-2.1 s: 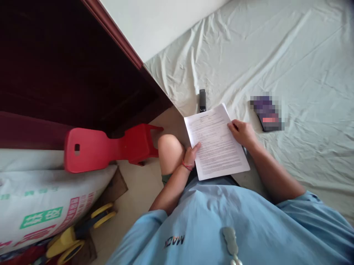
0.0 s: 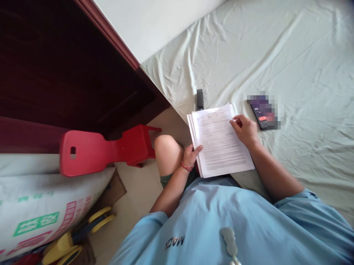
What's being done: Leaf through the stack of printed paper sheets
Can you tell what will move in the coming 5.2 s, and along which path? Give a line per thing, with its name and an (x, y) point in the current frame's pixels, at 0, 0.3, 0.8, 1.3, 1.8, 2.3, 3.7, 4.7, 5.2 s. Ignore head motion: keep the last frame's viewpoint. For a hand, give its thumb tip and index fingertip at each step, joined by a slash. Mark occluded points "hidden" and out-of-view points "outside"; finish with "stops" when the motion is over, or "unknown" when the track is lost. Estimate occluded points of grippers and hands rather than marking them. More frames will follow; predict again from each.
left hand: (203, 146)/(202, 145) (196, 143)/(200, 144) (192, 143)/(194, 145) (198, 146)/(198, 143) (193, 142)/(186, 135) (195, 145)/(195, 144) (187, 145)/(185, 141) (190, 144)/(189, 140) (190, 145)/(190, 141)
right hand: (232, 121)/(233, 122) (235, 121)/(234, 123) (247, 116)/(246, 118) (240, 121)/(242, 122) (238, 123)/(240, 125) (233, 124)/(233, 124) (239, 123)/(240, 122) (234, 124)/(235, 125) (233, 125)/(234, 125)

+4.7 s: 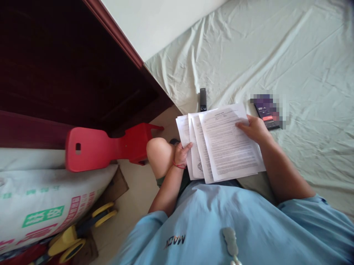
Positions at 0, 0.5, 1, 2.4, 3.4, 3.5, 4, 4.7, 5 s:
right hand: (237, 124)/(237, 125) (236, 125)/(236, 125) (240, 123)/(242, 123) (245, 120)/(244, 119) (244, 121)/(243, 119) stops

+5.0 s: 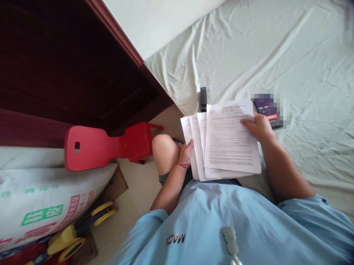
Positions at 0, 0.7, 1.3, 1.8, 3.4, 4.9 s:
stack of printed paper sheets: (222, 141) (222, 141) (221, 141) (220, 141) (225, 139) (217, 145)
left hand: (193, 139)/(197, 138) (199, 145)/(198, 140) (197, 143)/(197, 140) (194, 143)/(196, 141) (197, 145)/(197, 142) (202, 148)/(201, 142)
right hand: (242, 121)/(242, 121) (241, 121)/(242, 122) (242, 121)/(242, 122) (240, 122)/(240, 123) (253, 115)/(253, 115) (234, 122)/(237, 112)

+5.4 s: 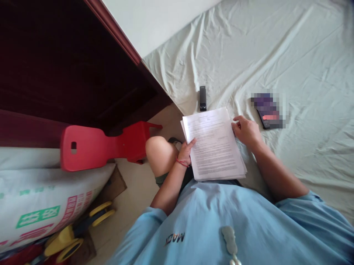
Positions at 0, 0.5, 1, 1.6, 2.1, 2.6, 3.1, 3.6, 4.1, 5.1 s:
stack of printed paper sheets: (214, 145) (215, 136) (233, 108) (232, 145) (218, 110) (221, 142) (230, 150) (228, 150) (231, 152) (232, 155)
left hand: (198, 139)/(198, 137) (201, 139)/(200, 132) (206, 124)/(205, 108) (207, 141)/(211, 131) (204, 139)/(205, 133) (208, 135)/(209, 130) (217, 139)/(219, 138) (212, 129)/(216, 132) (219, 127)/(218, 129) (223, 131)/(221, 132)
right hand: (232, 124)/(231, 122) (240, 127)/(225, 123) (245, 116)/(244, 100) (246, 137)/(230, 131) (235, 139)/(229, 130) unknown

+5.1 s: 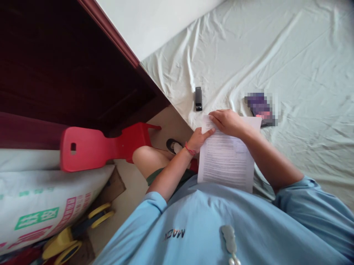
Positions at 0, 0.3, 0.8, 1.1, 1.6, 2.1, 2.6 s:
left hand: (217, 129)/(216, 131) (216, 124)/(216, 126) (215, 127)/(215, 129) (216, 127)/(214, 128) (217, 128)/(214, 128) (216, 128)/(213, 128) (202, 117)/(204, 123)
right hand: (211, 117)/(210, 120) (212, 109)/(211, 114) (209, 114)/(211, 120) (207, 115)/(206, 120) (204, 116)/(204, 119) (204, 116)/(204, 121) (206, 113)/(208, 118)

